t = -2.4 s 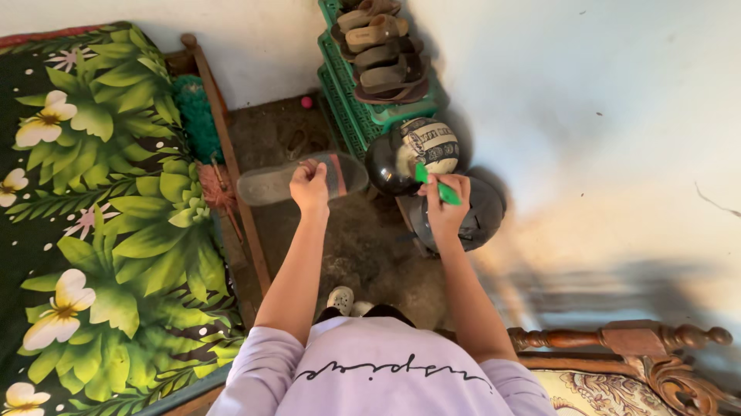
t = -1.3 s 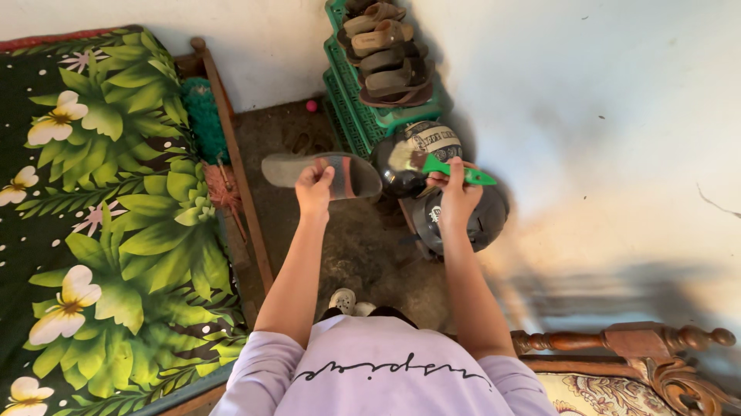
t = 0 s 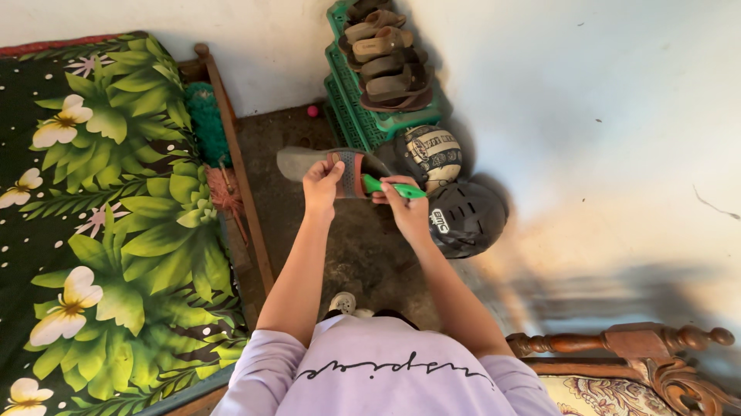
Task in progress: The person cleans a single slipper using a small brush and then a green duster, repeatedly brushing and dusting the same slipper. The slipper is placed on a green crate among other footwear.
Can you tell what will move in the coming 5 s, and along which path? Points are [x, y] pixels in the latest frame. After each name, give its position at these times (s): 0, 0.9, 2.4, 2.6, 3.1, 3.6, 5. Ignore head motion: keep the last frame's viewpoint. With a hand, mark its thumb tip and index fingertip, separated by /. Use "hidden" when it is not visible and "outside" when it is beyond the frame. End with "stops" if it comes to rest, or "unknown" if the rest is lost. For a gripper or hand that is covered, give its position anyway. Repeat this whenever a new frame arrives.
grey slipper with orange and blue strap: [336, 171] [304, 172] [311, 160] [325, 162] [325, 167] [309, 172] [328, 165]
small green-handled paintbrush: [380, 186] [438, 176] [406, 178] [381, 181] [390, 178] [433, 167] [442, 169]
left hand: [339, 162]/[340, 166] [312, 162]/[311, 168] [323, 158]/[321, 164] [333, 157]/[332, 163] [332, 163]/[331, 169] [308, 159]/[308, 165] [314, 161]/[315, 162]
right hand: [387, 186]/[384, 181] [445, 174]/[445, 172] [415, 173]/[412, 171] [388, 180]/[386, 175] [393, 180]/[393, 173] [451, 165]/[446, 163] [472, 169]/[461, 167]

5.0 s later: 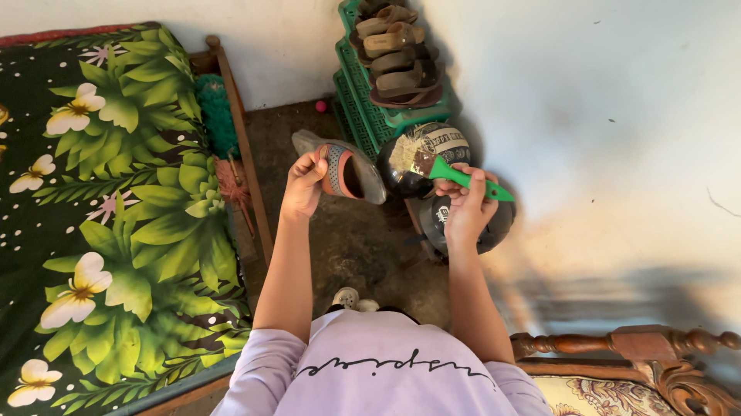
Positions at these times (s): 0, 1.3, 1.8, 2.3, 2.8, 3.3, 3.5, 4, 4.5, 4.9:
grey slipper with orange and blue strap: [336, 165] [298, 158] [323, 155] [313, 157] [314, 163] [315, 168] [324, 169] [331, 173] [294, 171] [311, 172]
small green-handled paintbrush: [449, 172] [444, 183] [419, 165] [437, 173] [427, 180] [426, 175] [396, 183] [377, 185] [413, 174] [393, 185]
left hand: [322, 161]/[323, 161] [326, 169]/[318, 171] [341, 175]/[336, 176] [327, 162]/[323, 167] [308, 156]/[303, 167] [311, 157]/[307, 167] [323, 158]/[319, 165] [346, 173]/[342, 176] [315, 166]/[309, 171] [318, 160]/[317, 167]
right hand: [480, 173]/[469, 171] [448, 184]/[450, 179] [438, 156]/[436, 158] [459, 167]/[451, 169] [433, 176]/[437, 178] [451, 175]/[444, 173] [410, 184]/[407, 177] [380, 178]/[379, 177] [411, 174]/[420, 170] [405, 180]/[405, 178]

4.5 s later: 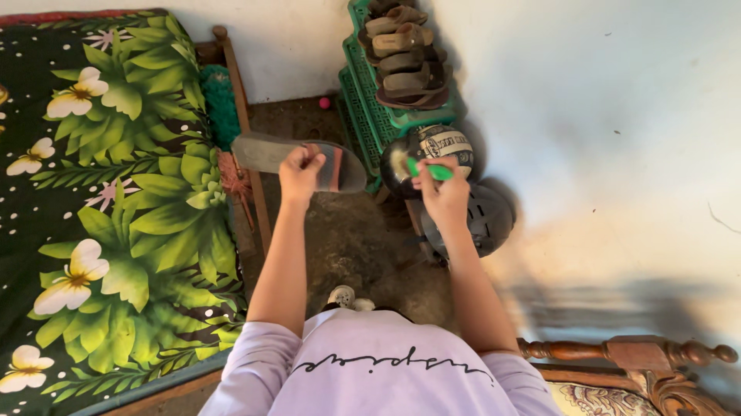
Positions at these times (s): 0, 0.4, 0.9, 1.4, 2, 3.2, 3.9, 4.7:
grey slipper with orange and blue strap: [300, 161] [317, 163] [318, 166] [326, 165] [335, 149] [326, 136] [318, 158] [327, 161]
small green-handled paintbrush: [420, 169] [399, 180] [414, 178] [383, 190] [394, 180] [402, 184] [427, 177] [418, 161]
left hand: [321, 157]/[314, 162] [324, 151]/[323, 158] [327, 155]/[328, 160] [314, 153]/[321, 148] [307, 154]/[318, 144] [300, 149]/[309, 132] [310, 147]/[317, 144] [335, 158]/[334, 167]
right hand: [418, 168]/[427, 165] [411, 175]/[412, 173] [419, 178]/[425, 176] [393, 190]/[396, 191] [406, 186]/[412, 181] [402, 190]/[408, 185] [439, 179]/[442, 179] [428, 156]/[431, 157]

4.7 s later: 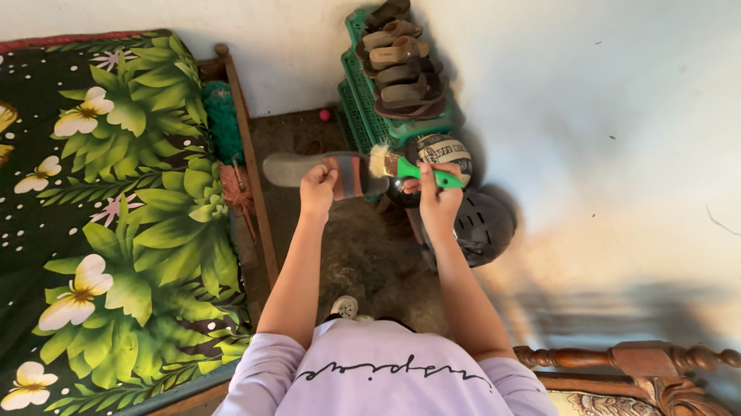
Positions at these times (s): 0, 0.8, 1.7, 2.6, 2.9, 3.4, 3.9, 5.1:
grey slipper with orange and blue strap: [325, 173] [341, 156] [346, 171] [366, 209] [363, 205] [350, 190] [368, 190] [354, 221]
small green-handled paintbrush: [415, 171] [412, 167] [380, 220] [391, 222] [386, 209] [422, 193] [387, 202] [381, 187]
left hand: [334, 170]/[333, 179] [358, 182]/[357, 177] [342, 168]/[347, 166] [364, 222]/[359, 204] [362, 223]/[360, 213] [330, 194]/[329, 195] [345, 195]/[342, 194] [353, 221]/[346, 211]
right hand: [424, 166]/[427, 167] [431, 155]/[431, 159] [378, 193]/[380, 184] [372, 214]/[383, 210] [373, 210]/[378, 198] [449, 188]/[439, 190] [397, 201]/[395, 198] [392, 188]/[392, 180]

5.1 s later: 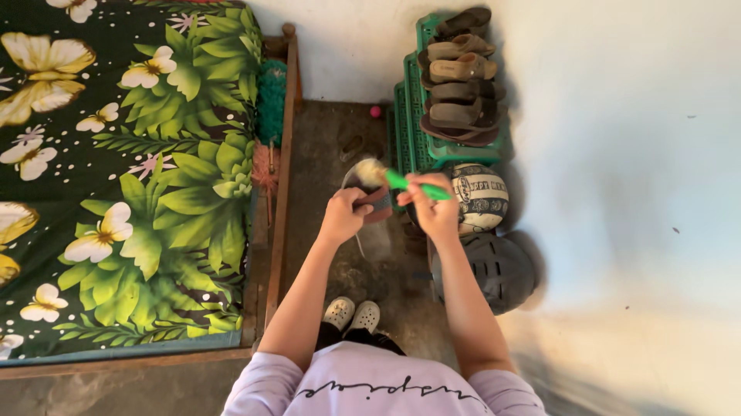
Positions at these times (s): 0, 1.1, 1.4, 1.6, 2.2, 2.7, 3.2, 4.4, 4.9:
grey slipper with orange and blue strap: [369, 209] [370, 195] [367, 184] [366, 175] [361, 163] [378, 171] [331, 158] [336, 163] [369, 171]
small green-handled paintbrush: [403, 183] [464, 176] [440, 176] [458, 185] [452, 187] [384, 191] [458, 183] [457, 176] [382, 190]
left hand: [368, 208]/[364, 197] [368, 207]/[365, 205] [366, 196]/[362, 192] [362, 187]/[352, 178] [332, 166]/[329, 171] [343, 171]/[339, 173] [296, 164]/[294, 170] [301, 170]/[300, 179] [333, 173]/[329, 175]
right hand: [413, 187]/[415, 179] [490, 171]/[485, 172] [472, 174]/[463, 175] [479, 179]/[476, 180] [482, 190]/[476, 187] [394, 193]/[391, 187] [466, 182]/[466, 180] [465, 179]/[468, 176] [397, 189]/[394, 186]

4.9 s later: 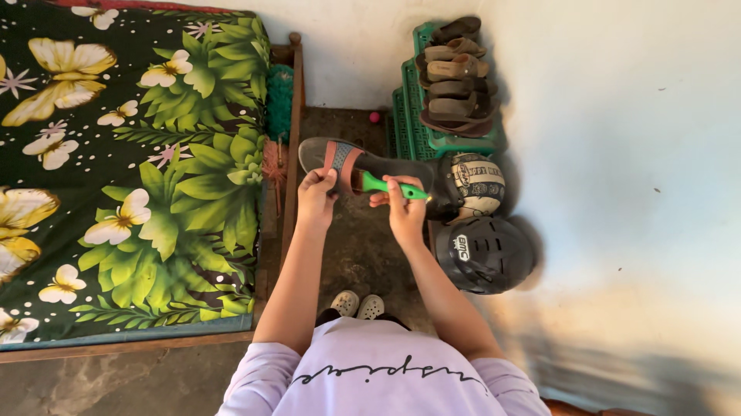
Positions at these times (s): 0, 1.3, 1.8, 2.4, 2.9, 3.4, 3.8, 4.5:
grey slipper with orange and blue strap: [366, 169] [356, 170] [358, 175] [349, 180] [376, 174] [382, 148] [400, 138] [402, 129]
small green-handled paintbrush: [379, 184] [448, 180] [403, 177] [411, 183] [405, 181] [418, 168] [427, 147] [444, 151]
left hand: [331, 171]/[328, 174] [331, 172]/[327, 174] [350, 180]/[348, 177] [347, 185]/[343, 184] [355, 171]/[353, 171] [364, 145]/[360, 144] [383, 139]/[380, 134] [383, 134]/[379, 129]
right hand: [393, 183]/[390, 180] [473, 175]/[466, 176] [426, 170]/[422, 170] [436, 177]/[430, 178] [426, 177]/[420, 178] [436, 161]/[432, 161] [449, 147]/[442, 146] [456, 147]/[453, 146]

